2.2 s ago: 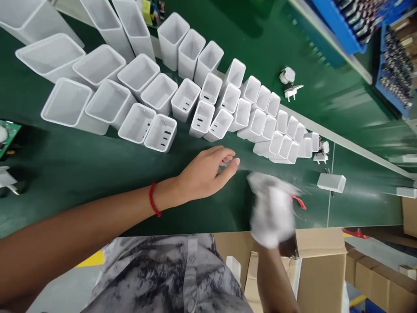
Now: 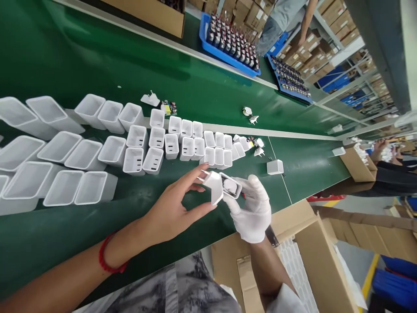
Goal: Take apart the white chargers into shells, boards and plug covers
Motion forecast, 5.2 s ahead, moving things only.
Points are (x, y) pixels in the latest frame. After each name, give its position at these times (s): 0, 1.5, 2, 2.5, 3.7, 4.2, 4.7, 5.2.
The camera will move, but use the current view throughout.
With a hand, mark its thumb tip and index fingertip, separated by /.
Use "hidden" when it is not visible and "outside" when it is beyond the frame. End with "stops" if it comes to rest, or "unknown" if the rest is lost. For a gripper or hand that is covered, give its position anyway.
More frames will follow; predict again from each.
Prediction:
white charger with loose plug cover: (225, 186) (259, 133) stops
circuit board with yellow transformer: (168, 108) (210, 111) (157, 147) outside outside stops
green circuit board with white pad and plug cover: (247, 111) (267, 111) (254, 138) (215, 219) (192, 214) (156, 209) (146, 200) hidden
white charger shell: (94, 188) hidden hidden hidden (171, 210) (174, 204) (174, 206) (172, 208)
left hand: (211, 202)/(210, 165) (197, 112)/(205, 106) unknown
right hand: (226, 197)/(251, 177) (270, 100)/(269, 111) unknown

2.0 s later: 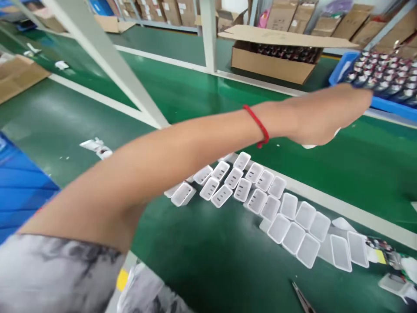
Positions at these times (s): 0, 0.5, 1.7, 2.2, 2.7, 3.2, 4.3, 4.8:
circuit board with yellow transformer: (230, 187) (137, 208) (148, 195) stops
green circuit board with white pad and plug cover: (392, 259) outside (238, 294) (217, 263) (212, 249) hidden (215, 246) (221, 247)
white charger shell: hidden hidden (212, 252) (218, 247) (217, 248) (214, 249) (221, 253) (224, 249)

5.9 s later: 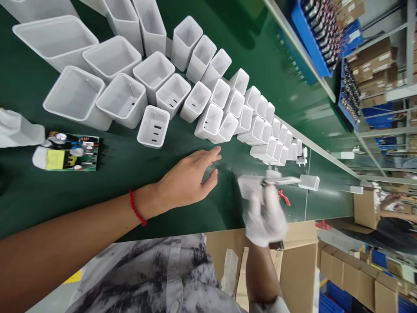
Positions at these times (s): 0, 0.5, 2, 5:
green circuit board with white pad and plug cover: (267, 183) hidden (244, 172) hidden
white charger shell: (253, 187) (251, 179) (238, 171) (337, 119)
white charger shell: (153, 127) (153, 127) (153, 127) (205, 171)
left hand: (216, 170)/(225, 147) (216, 170)/(225, 147) (236, 177)/(233, 158) (202, 184)/(214, 149)
right hand: (251, 194)/(266, 187) (249, 192)/(253, 179) (236, 191)/(255, 174) (332, 148)/(323, 154)

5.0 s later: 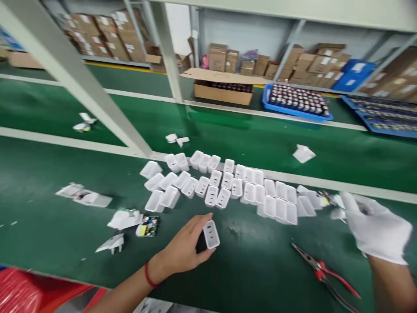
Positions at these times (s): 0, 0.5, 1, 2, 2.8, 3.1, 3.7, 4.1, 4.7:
white charger shell: (210, 235) (202, 234) (196, 236) (220, 235) (215, 232) (216, 232) (218, 230) (218, 229) (228, 235)
green circuit board with white pad and plug cover: (172, 138) (172, 138) (180, 133) (228, 240) (219, 231) (221, 233) (225, 229) (222, 225) (226, 227)
left hand: (207, 246)/(211, 216) (209, 251)/(212, 217) (207, 253)/(210, 223) (221, 248)/(226, 224) (220, 248)/(226, 223) (221, 247)/(226, 222) (220, 241)/(227, 222) (217, 242)/(223, 221) (212, 232)/(216, 216)
right hand: (337, 195)/(336, 203) (189, 149)/(195, 133) (180, 143)/(186, 132) (240, 256)/(233, 225) (229, 244)/(219, 220) (229, 244)/(224, 220) (223, 253)/(222, 232) (231, 246)/(225, 233) (241, 255)/(238, 242)

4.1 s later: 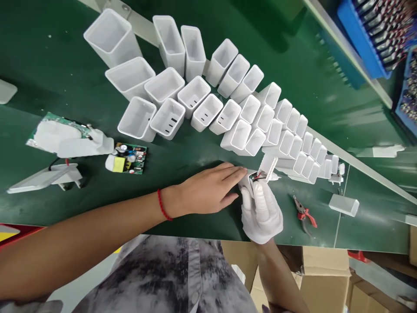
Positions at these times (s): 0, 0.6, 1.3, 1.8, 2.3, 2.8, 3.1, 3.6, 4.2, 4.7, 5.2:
white charger shell: (251, 183) (251, 189) (256, 185) (261, 188) (344, 201) (357, 82) (324, 72) (361, 78) hidden hidden hidden
green circuit board with white pad and plug cover: (255, 179) (258, 182) (261, 184) (269, 187) hidden hidden hidden hidden hidden hidden hidden
white charger shell: (237, 136) (237, 136) (237, 136) (237, 136) (237, 136) (235, 145) (235, 156) (237, 174) (245, 194) (248, 199) (248, 199)
green circuit board with white pad and plug cover: hidden hidden (272, 15) (272, 15) (272, 15) (272, 15) (272, 15) (323, 2) (364, 211) (349, 228) (347, 231)
left hand: (238, 193)/(252, 173) (236, 183)/(242, 165) (244, 191)/(256, 177) (241, 194)/(254, 182) (237, 175)/(250, 167) (225, 157)/(234, 158) (228, 170)/(232, 169) (236, 190)/(249, 163) (242, 208)/(258, 181) (265, 222)/(280, 194) (255, 228)/(275, 186)
right hand: (245, 195)/(262, 191) (256, 206)/(270, 200) (248, 197)/(263, 184) (257, 197)/(273, 186) (331, 187)/(313, 175) (344, 95)/(370, 79) (318, 82)/(328, 77) (283, 76)/(292, 44) (315, 202)/(317, 177) (286, 208)/(296, 176) (307, 219)/(300, 178)

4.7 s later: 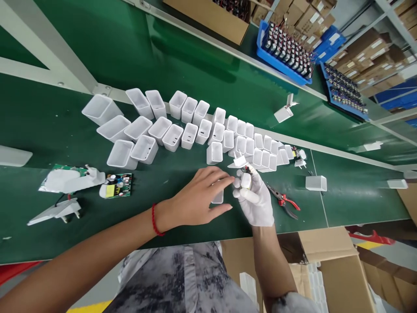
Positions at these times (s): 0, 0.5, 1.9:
green circuit board with white pad and plug cover: (243, 180) (238, 181) (217, 184)
left hand: (230, 206)/(235, 182) (223, 212)/(228, 176) (211, 196)/(217, 180)
right hand: (240, 189)/(246, 166) (250, 191)/(246, 166) (220, 202)/(228, 173)

